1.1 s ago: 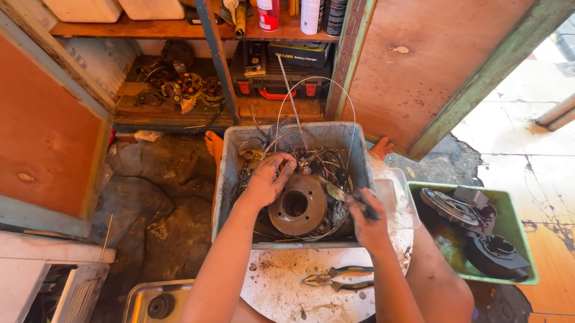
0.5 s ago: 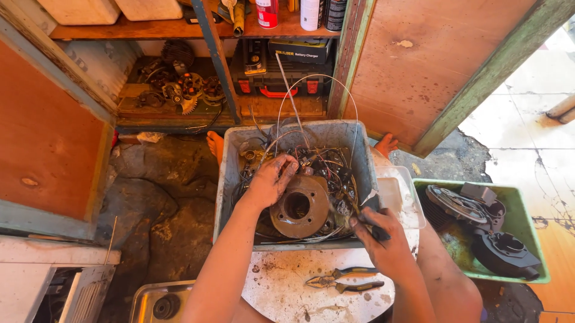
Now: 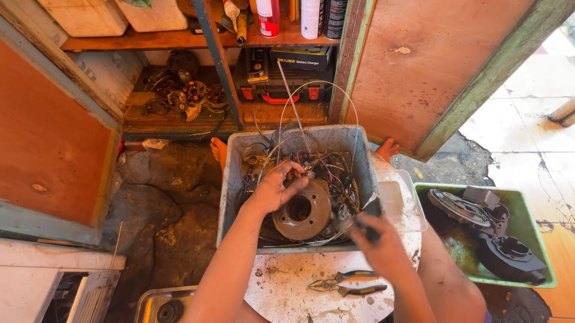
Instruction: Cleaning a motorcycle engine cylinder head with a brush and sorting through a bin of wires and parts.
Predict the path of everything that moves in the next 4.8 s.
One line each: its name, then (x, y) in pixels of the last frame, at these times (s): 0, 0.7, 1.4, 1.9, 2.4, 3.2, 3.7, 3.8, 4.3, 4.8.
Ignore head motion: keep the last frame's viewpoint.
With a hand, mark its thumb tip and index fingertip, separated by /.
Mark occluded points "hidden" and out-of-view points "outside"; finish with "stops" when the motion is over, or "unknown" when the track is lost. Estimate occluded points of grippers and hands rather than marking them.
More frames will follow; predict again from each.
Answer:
finned engine cylinder: (301, 209) (303, 208) (306, 195) (297, 158) (290, 164) (296, 215) (289, 191) (289, 190) (281, 189) (278, 190)
paintbrush with dark handle: (354, 227) (370, 214) (376, 216) (363, 207) (350, 207) (360, 246) (361, 239) (360, 241) (373, 242) (304, 182)
gray plastic bin of wires and parts: (299, 189) (298, 191) (301, 194) (298, 175) (296, 177) (296, 212) (300, 210) (298, 211) (299, 210) (289, 211)
left hand: (306, 179)/(303, 176) (321, 240)/(306, 210) (321, 215)/(306, 201) (298, 143)/(286, 141) (276, 156)/(274, 158) (295, 194)/(273, 213) (299, 156)/(275, 176) (293, 158)/(275, 173) (278, 162)/(278, 167) (271, 157)/(276, 171)
right hand: (347, 229)/(345, 226) (375, 212)/(366, 210) (384, 212)/(373, 210) (365, 205)/(359, 206) (342, 216)/(349, 212) (355, 251)/(359, 243) (356, 246)/(360, 246) (356, 245)/(360, 243) (373, 232)/(368, 238) (307, 170)/(307, 177)

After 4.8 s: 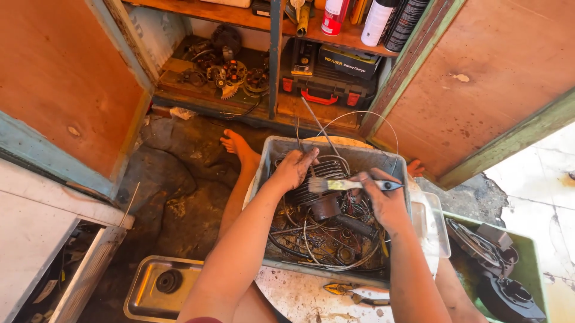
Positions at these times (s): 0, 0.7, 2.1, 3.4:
paintbrush with dark handle: (354, 185) (366, 183) (383, 180) (429, 223)
right hand: (362, 173)/(357, 180) (380, 174)/(369, 181) (404, 167)/(391, 174) (426, 220)/(428, 225)

